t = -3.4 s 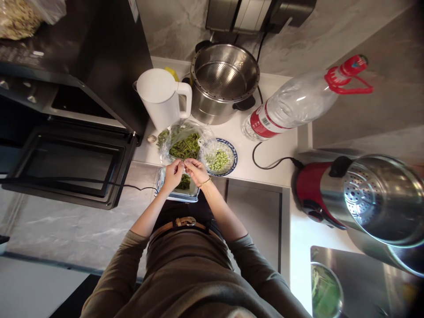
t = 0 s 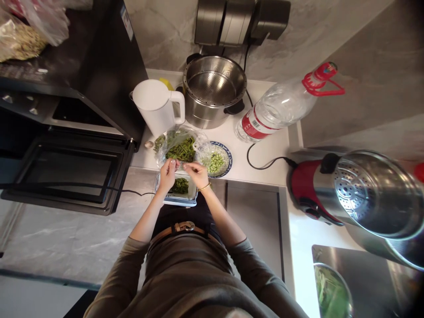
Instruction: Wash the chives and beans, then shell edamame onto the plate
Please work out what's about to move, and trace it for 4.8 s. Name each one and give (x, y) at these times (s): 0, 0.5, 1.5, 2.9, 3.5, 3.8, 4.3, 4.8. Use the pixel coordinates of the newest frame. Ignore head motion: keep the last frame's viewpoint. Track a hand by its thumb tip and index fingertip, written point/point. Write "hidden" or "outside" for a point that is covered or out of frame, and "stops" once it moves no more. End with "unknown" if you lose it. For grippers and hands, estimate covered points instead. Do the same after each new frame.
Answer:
green edamame pod: (184, 166) (185, 167) (184, 170) (183, 166) (183, 168) (181, 185) hidden hidden
left hand: (173, 160)/(179, 167) (183, 170)/(183, 174) (188, 174)/(182, 182) (182, 162)/(177, 174) (182, 169)/(178, 178) (181, 186)/(178, 191) (184, 160)/(188, 158) (184, 149)/(185, 148)
right hand: (184, 167)/(181, 168) (188, 168)/(182, 168) (185, 168)/(182, 169) (184, 162)/(180, 162) (184, 169)/(183, 165) (213, 159)/(209, 158) (224, 155)/(217, 151) (215, 162)/(211, 167)

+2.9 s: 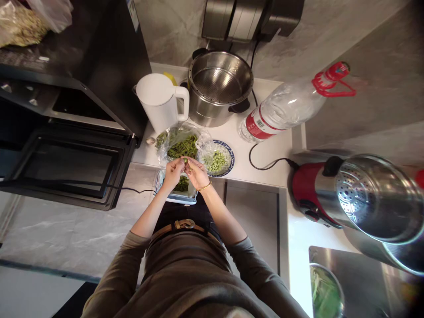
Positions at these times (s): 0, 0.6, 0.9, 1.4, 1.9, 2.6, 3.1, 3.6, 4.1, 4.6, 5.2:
green edamame pod: (185, 163) (186, 165) (182, 182) hidden hidden hidden hidden hidden hidden hidden hidden
green edamame pod: hidden hidden hidden hidden hidden (183, 164) (180, 177) (190, 168) (199, 166) (197, 164) (192, 165)
left hand: (185, 159)/(179, 171) (185, 166)/(181, 175) (182, 183)/(179, 188) (186, 157)/(190, 155) (186, 146)/(188, 145) (178, 158)/(177, 160) (178, 163)/(176, 163) (188, 168)/(189, 164) (180, 169)/(181, 172) (185, 173)/(187, 176) (188, 169)/(188, 169)
right hand: (187, 160)/(183, 159) (187, 166)/(185, 162) (217, 157)/(212, 156) (228, 153)/(220, 149) (218, 160)/(213, 165) (187, 164)/(186, 167) (181, 177)/(179, 174) (189, 170)/(189, 168) (200, 167)/(199, 164) (198, 166)/(197, 162) (195, 162)/(192, 160)

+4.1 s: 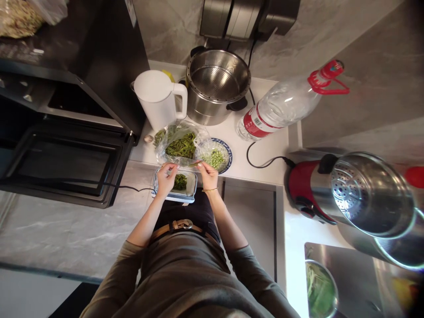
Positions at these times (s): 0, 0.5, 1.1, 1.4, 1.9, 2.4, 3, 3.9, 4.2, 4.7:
green edamame pod: (197, 163) (195, 162) (190, 162) (188, 161) (186, 159) (185, 160) (182, 163) (186, 161) (185, 159) (182, 163)
left hand: (178, 167)/(179, 170) (183, 171)/(185, 174) (186, 167)/(186, 167) (184, 158)/(188, 168) (181, 157)/(180, 170) (181, 159)/(177, 172) (179, 155)/(176, 171) (183, 159)/(182, 169) (181, 159)/(181, 166) (179, 165)/(178, 174)
right hand: (198, 165)/(197, 162) (196, 163)/(195, 160) (193, 159)/(190, 158) (193, 158)/(191, 156) (192, 157)/(192, 157) (191, 155)/(186, 156) (185, 159)/(184, 161) (189, 155)/(186, 159) (188, 153)/(184, 156) (186, 160)/(183, 162)

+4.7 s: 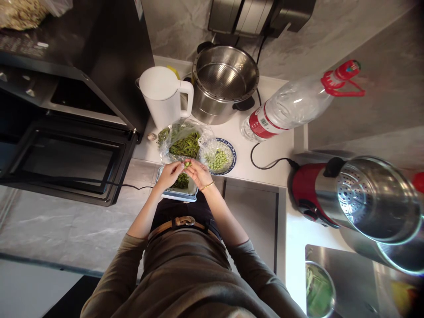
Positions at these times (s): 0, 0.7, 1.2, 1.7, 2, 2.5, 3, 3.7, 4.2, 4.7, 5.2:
green edamame pod: hidden hidden hidden (193, 159) (192, 161) (193, 161) (189, 162) (184, 167) hidden hidden hidden
left hand: (184, 165)/(181, 174) (190, 141)/(191, 143) (186, 147)/(188, 147) (192, 159)/(193, 157) (191, 163)/(189, 164) (191, 164)/(192, 169) (186, 160)/(187, 170) (181, 167)/(180, 170) (184, 160)/(186, 157) (181, 145)/(180, 145) (188, 163)/(191, 163)
right hand: (191, 160)/(187, 162) (192, 165)/(191, 162) (194, 166)/(193, 163) (199, 157)/(198, 157) (195, 157)/(195, 160) (195, 157)/(193, 160) (192, 158)/(191, 160) (191, 167)/(190, 163) (201, 160)/(199, 158) (200, 161)/(198, 161) (196, 158)/(194, 159)

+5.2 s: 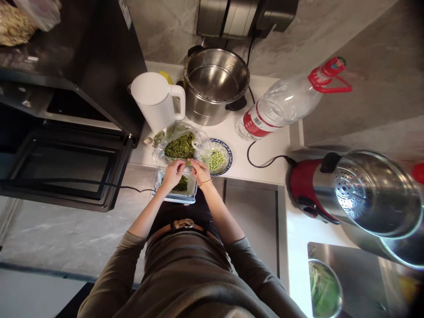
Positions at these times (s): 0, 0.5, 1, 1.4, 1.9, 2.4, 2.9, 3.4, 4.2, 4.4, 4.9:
green edamame pod: (187, 163) (186, 165) (189, 165) (193, 170) (187, 168) (182, 167) (184, 166) (184, 166) (179, 167) (180, 167) (182, 163)
left hand: (184, 165)/(186, 165) (185, 169)/(184, 170) (187, 165)/(186, 176) (193, 174)/(185, 182) (185, 169)/(182, 177) (180, 165)/(182, 172) (181, 163)/(183, 171) (181, 165)/(183, 171) (174, 162)/(176, 173) (178, 163)/(178, 172) (182, 162)/(181, 171)
right hand: (190, 160)/(189, 161) (187, 161)/(186, 164) (191, 158)/(186, 162) (195, 157)/(190, 160) (188, 163)/(184, 165) (184, 164)/(180, 165) (186, 164)/(183, 162) (184, 164)/(182, 162) (180, 166)/(178, 163) (181, 164)/(180, 164) (183, 159)/(182, 161)

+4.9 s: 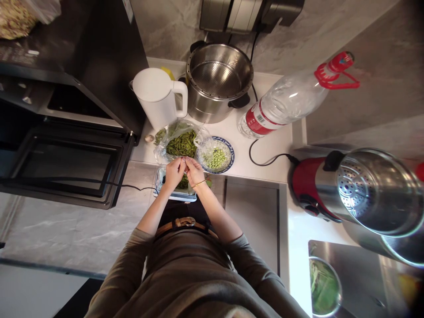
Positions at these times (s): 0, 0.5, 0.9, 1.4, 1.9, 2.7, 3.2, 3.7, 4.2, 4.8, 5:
green edamame pod: (184, 161) (184, 180) hidden hidden hidden hidden hidden hidden hidden hidden hidden
left hand: (184, 160)/(182, 169) (188, 180)/(185, 182) (187, 166)/(187, 163) (183, 163)/(184, 161) (183, 164)/(186, 165) (186, 165)/(189, 167) (181, 160)/(183, 162) (175, 164)/(178, 164) (185, 168)/(186, 163) (185, 170)/(185, 175) (186, 169)/(186, 173)
right hand: (185, 157)/(184, 159) (193, 156)/(193, 159) (192, 159)/(192, 162) (185, 162)/(188, 161) (186, 161)/(187, 165) (186, 161)/(189, 164) (185, 164)/(186, 161) (186, 164)/(189, 162) (187, 165)/(189, 164) (185, 169)/(187, 167) (186, 168)/(187, 166)

